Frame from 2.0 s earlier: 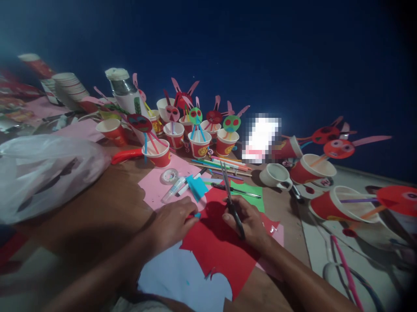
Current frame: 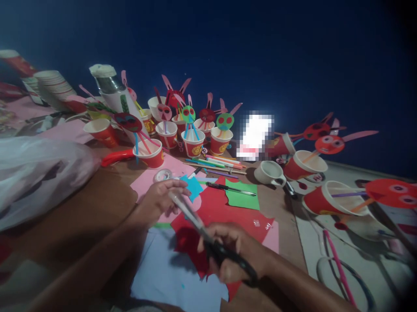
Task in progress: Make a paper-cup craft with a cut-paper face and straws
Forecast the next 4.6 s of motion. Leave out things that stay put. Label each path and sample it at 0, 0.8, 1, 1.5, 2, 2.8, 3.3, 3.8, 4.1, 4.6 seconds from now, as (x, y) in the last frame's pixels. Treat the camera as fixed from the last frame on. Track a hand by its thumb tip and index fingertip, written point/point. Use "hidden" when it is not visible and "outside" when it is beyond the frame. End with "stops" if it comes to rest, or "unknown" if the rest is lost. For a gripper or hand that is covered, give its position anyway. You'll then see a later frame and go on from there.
black-handled scissors: (207, 237) (193, 275) (194, 269) (222, 210) (231, 194) (229, 197) (231, 189) (221, 203) (216, 216) (213, 216)
bright blue paper piece: (192, 186) (192, 186) (196, 180) (141, 182) (166, 201) (199, 226) (204, 209) (200, 228) (199, 229) (197, 238)
left hand: (186, 189)/(186, 187) (193, 194)/(195, 188) (187, 189)/(189, 181) (137, 189)/(137, 181) (170, 207)/(156, 212) (199, 220)/(198, 228) (199, 237)/(214, 234) (198, 224)/(203, 226) (207, 235)/(203, 239) (210, 237)/(214, 243)
right hand: (226, 287)/(202, 255) outside/(186, 281) outside/(190, 277) (224, 238)/(212, 223) (220, 212)/(222, 198) (221, 220)/(223, 200) (220, 217)/(224, 198) (222, 229)/(216, 210) (221, 236)/(212, 221) (217, 239)/(210, 222)

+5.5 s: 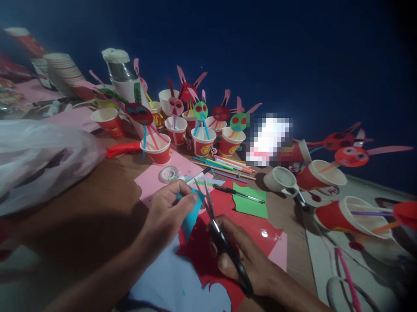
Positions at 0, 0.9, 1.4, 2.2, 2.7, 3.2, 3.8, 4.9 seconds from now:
left hand: (196, 194)/(189, 202) (202, 199)/(194, 207) (206, 200)/(198, 209) (207, 201)/(199, 209) (206, 201)/(199, 209) (205, 201)/(198, 209) (205, 201)/(197, 210) (202, 202)/(194, 210)
right hand: (214, 265)/(213, 243) (216, 264)/(211, 233) (215, 262)/(210, 235) (218, 261)/(209, 235) (218, 261)/(211, 237) (216, 260)/(211, 238) (215, 258)/(211, 238) (215, 255)/(213, 236)

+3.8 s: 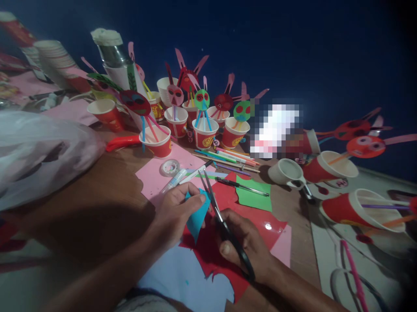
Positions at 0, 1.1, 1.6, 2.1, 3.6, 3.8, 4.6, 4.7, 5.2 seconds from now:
black-handled scissors: (220, 218) (219, 218) (241, 197) (252, 193) (219, 218) stops
bright blue paper piece: (197, 213) (194, 214) (202, 242) (210, 222) hidden (183, 192) stops
left hand: (207, 194)/(198, 203) (204, 196)/(196, 204) (218, 229)/(211, 233) (209, 199)/(211, 211) unknown
right hand: (218, 253)/(214, 232) (217, 248)/(215, 230) (224, 235)/(230, 212) (234, 219)/(239, 203) (216, 253)/(213, 232) (217, 252)/(212, 230) (217, 250)/(212, 229) (217, 249)/(214, 231) (216, 252)/(215, 233)

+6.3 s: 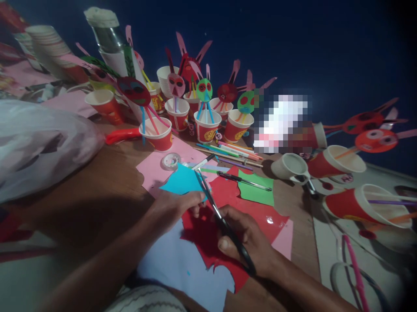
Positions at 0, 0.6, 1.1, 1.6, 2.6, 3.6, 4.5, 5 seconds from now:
bright blue paper piece: (183, 180) (185, 181) (186, 181) (188, 181) (190, 178) (198, 177) (201, 176) (202, 175)
left hand: (201, 191)/(199, 214) (206, 196)/(200, 215) (204, 195)/(199, 218) (210, 196)/(205, 210) (204, 201)/(201, 212) (203, 199)/(202, 200) (202, 197)/(201, 197) (203, 195)/(202, 197)

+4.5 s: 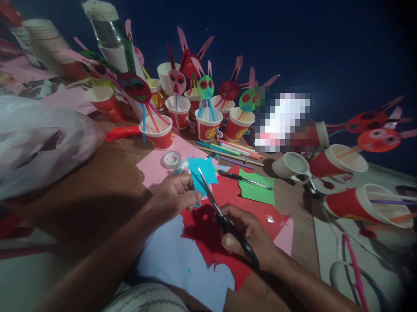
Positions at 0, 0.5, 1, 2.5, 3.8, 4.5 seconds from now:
bright blue paper piece: (203, 174) (203, 173) (206, 172) (207, 172) (212, 173) (212, 173)
left hand: (203, 195)/(202, 196) (204, 194)/(203, 196) (203, 192)/(195, 198) (204, 192)/(197, 197) (202, 193)/(195, 199) (201, 193)/(192, 199)

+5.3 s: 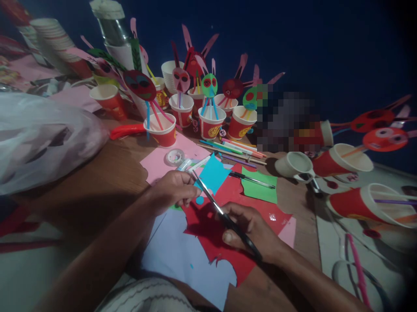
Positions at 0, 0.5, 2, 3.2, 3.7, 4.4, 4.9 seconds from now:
bright blue paper piece: (214, 174) (214, 176) (219, 174) (219, 178) (219, 178) (219, 181) (219, 186)
left hand: (202, 191)/(193, 196) (200, 193)/(194, 196) (206, 188)/(202, 192) (204, 189)/(200, 193) (204, 189)/(199, 192) (204, 193)/(200, 195) (202, 193)/(200, 195)

